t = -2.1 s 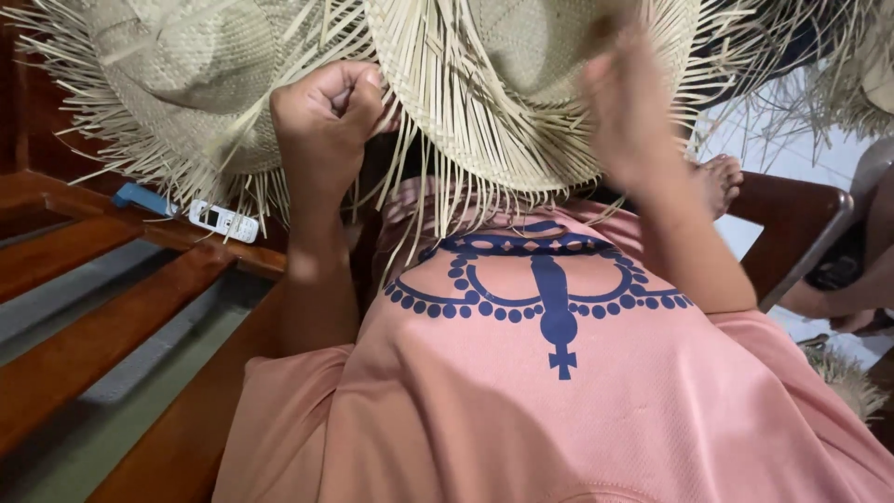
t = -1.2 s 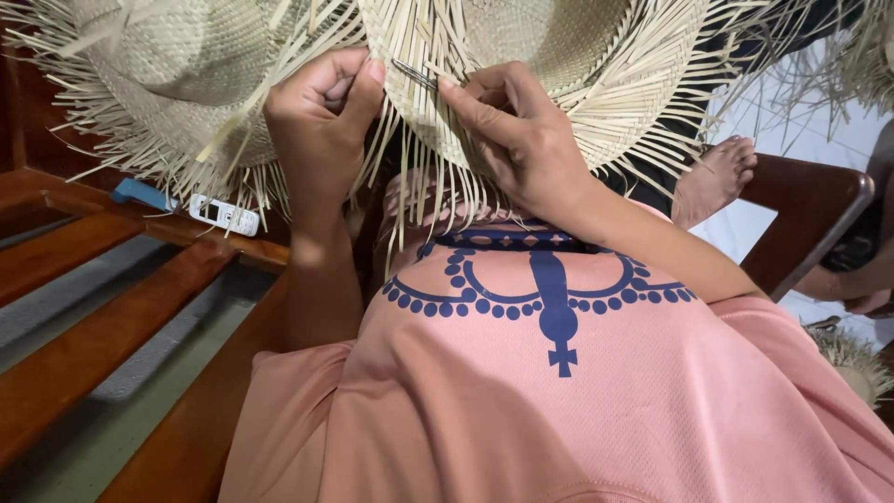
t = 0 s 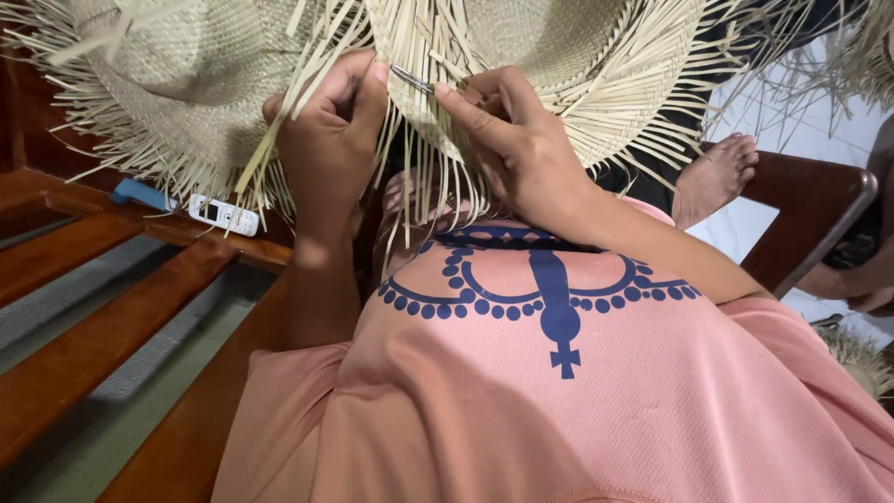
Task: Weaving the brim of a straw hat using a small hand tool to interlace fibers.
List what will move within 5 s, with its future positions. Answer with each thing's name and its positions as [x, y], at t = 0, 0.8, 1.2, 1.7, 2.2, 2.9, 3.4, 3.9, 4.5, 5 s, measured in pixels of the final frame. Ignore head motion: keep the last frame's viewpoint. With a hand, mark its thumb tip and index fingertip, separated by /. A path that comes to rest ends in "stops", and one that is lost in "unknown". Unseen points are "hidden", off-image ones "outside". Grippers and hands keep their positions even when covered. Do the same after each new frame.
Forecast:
left hand: [382, 70]/[393, 81] [379, 68]/[384, 65] [378, 69]/[390, 72] [378, 74]/[376, 62] [378, 73]/[382, 69] [375, 77]/[373, 66] [375, 79]/[371, 70] [365, 67]/[360, 53] [371, 76]/[369, 68] [320, 60]/[346, 52]
right hand: [465, 126]/[438, 89] [459, 126]/[441, 89] [469, 124]/[443, 88] [461, 121]/[443, 89] [455, 118]/[440, 84] [455, 111]/[440, 87] [451, 116]/[429, 84] [439, 115]/[427, 80] [430, 104]/[416, 66] [433, 97]/[419, 66]

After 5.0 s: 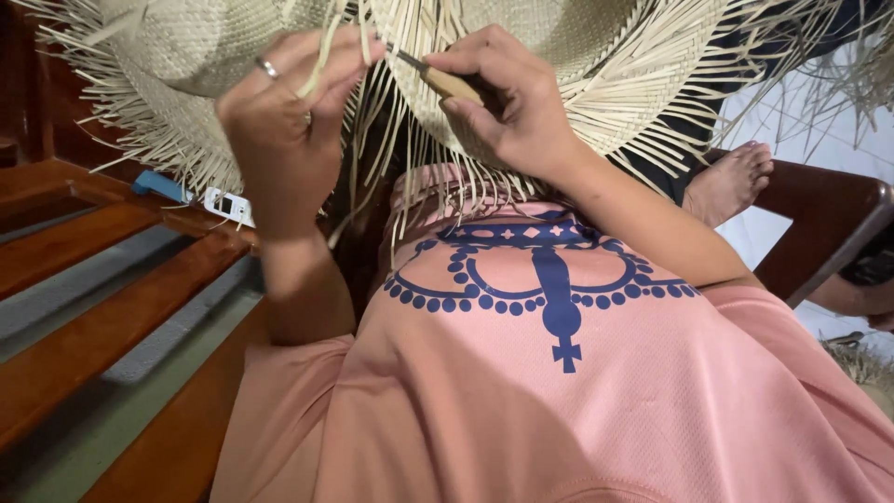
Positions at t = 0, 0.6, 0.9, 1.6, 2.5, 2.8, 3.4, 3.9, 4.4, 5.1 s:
wooden-handled metal weaving tool: [433, 75] [429, 77] [426, 76] [422, 73] [420, 75] [417, 78] [417, 79] [416, 64] [420, 69] [427, 63]
left hand: [334, 57]/[360, 50] [350, 58]/[343, 57] [350, 40]/[357, 45] [356, 45]/[373, 57] [355, 44]/[353, 43] [355, 43]/[354, 42] [330, 45]/[352, 40] [354, 38]/[365, 33] [337, 44]/[349, 37] [383, 44]/[370, 26]
right hand: [445, 96]/[431, 65] [439, 97]/[429, 65] [441, 100]/[429, 67] [433, 96]/[429, 68] [429, 94]/[423, 67] [428, 98]/[420, 72] [427, 96]/[421, 75] [429, 88]/[425, 64] [431, 89]/[426, 69] [445, 83]/[434, 52]

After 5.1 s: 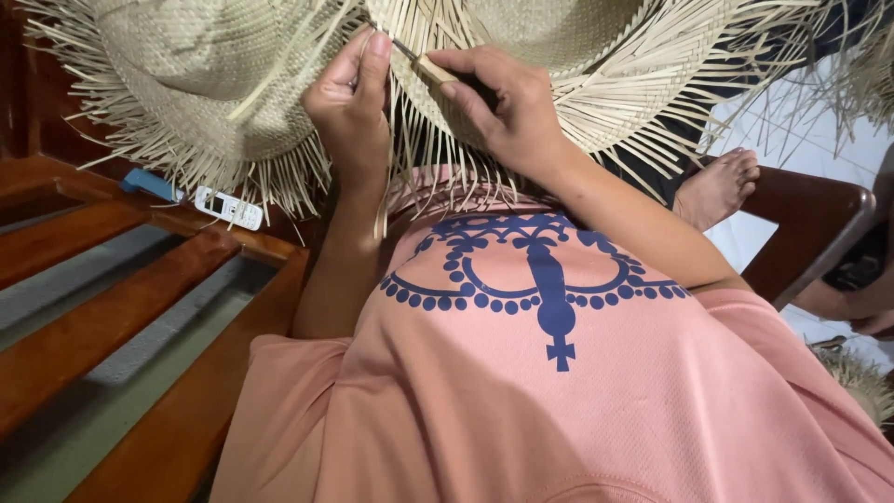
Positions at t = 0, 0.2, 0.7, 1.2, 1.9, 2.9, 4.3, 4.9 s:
wooden-handled metal weaving tool: [426, 66] [436, 71] [464, 92] [472, 103] [471, 101] [506, 77] [453, 67] [449, 83]
left hand: [383, 47]/[370, 30] [385, 45]/[386, 35] [386, 45]/[376, 26] [375, 37]/[379, 26] [375, 36]/[381, 34] [383, 45]/[395, 79] [398, 69]/[374, 110] [397, 70]/[382, 100]
right hand: [443, 86]/[433, 55] [457, 94]/[431, 56] [489, 107]/[468, 80] [490, 117]/[472, 90] [484, 117]/[467, 88] [486, 101]/[480, 97] [483, 109]/[462, 68] [495, 107]/[460, 75]

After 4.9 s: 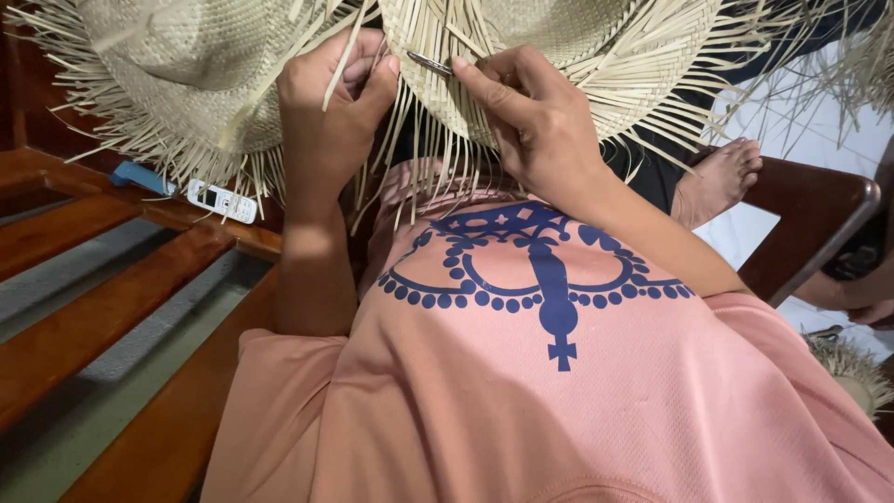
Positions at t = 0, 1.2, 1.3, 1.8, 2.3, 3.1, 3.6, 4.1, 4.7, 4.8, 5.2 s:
wooden-handled metal weaving tool: [447, 71] [445, 65] [452, 75] [437, 65] [435, 61] [433, 71] [424, 67] [435, 54] stops
left hand: [393, 57]/[377, 89] [391, 57]/[390, 56] [391, 59]/[384, 53] [391, 58]/[390, 65] [379, 48]/[381, 48] [387, 56]/[391, 71] [398, 71]/[399, 57] [399, 52]/[371, 50] [368, 49]/[375, 52] [353, 39]/[368, 50] [378, 48]/[372, 43]
right hand: [495, 96]/[459, 62] [471, 87]/[455, 58] [468, 90]/[452, 63] [472, 85]/[444, 58] [462, 79]/[442, 53] [454, 86]/[440, 64] [444, 79]/[433, 55] [443, 72]/[436, 46] stops

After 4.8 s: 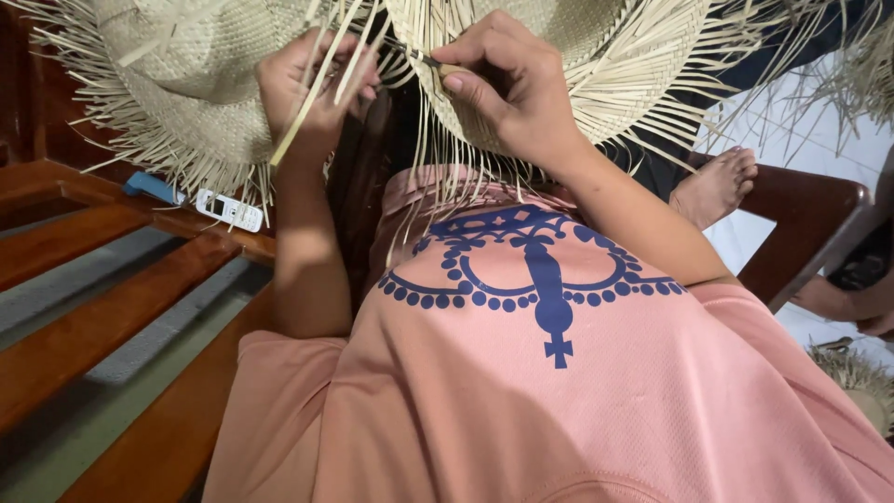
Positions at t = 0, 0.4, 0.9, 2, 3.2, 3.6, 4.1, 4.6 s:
wooden-handled metal weaving tool: [439, 66] [438, 67] [439, 69] [424, 69] [441, 74] [496, 95] [534, 103] [533, 111]
left hand: [358, 51]/[373, 61] [381, 59]/[376, 54] [375, 58]/[373, 48] [372, 34]/[366, 36] [401, 61]/[396, 50] [399, 60]/[389, 50] [395, 57]/[368, 50] [386, 57]/[381, 41]
right hand: [443, 75]/[437, 61] [442, 76]/[436, 62] [442, 77]/[436, 63] [439, 85]/[426, 61] [462, 96]/[450, 67] [519, 111]/[497, 91] [547, 118]/[538, 95] [546, 125]/[535, 105]

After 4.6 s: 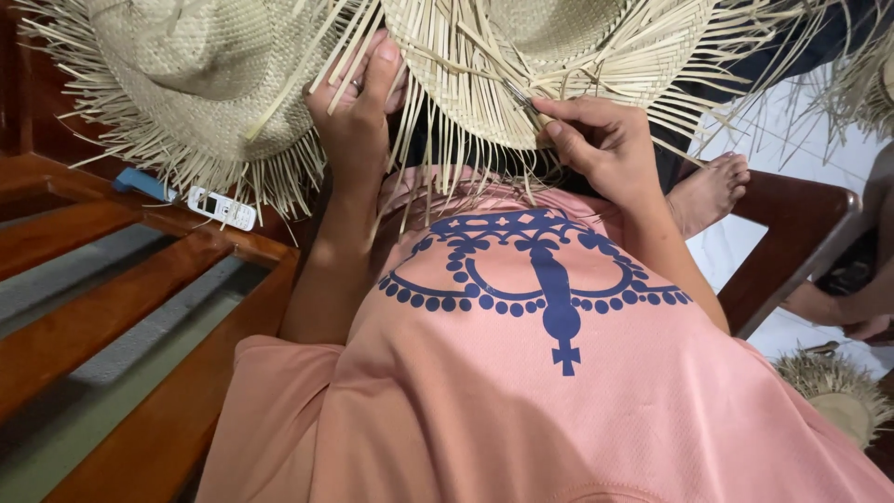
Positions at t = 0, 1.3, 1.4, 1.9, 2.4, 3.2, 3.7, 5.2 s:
straw hat with fringed brim: [545, 53] [548, 52] [549, 52] [534, 66] [529, 54] stops
wooden-handled metal weaving tool: [535, 110] [536, 107] [558, 112] [542, 97] [453, 47] [451, 62] [451, 76] [444, 77]
left hand: [387, 53]/[382, 36] [401, 51]/[402, 51] [402, 52]/[401, 44] [380, 53]/[388, 58] [402, 74]/[401, 78] [403, 78]/[396, 73] [406, 77]/[398, 108] [407, 85]/[392, 75]
right hand: [548, 125]/[537, 104] [549, 129]/[544, 100] [552, 131]/[551, 102] [533, 92]/[535, 96] [418, 67]/[438, 64] [472, 80]/[453, 49] [470, 81]/[453, 71] [453, 95]/[444, 74]

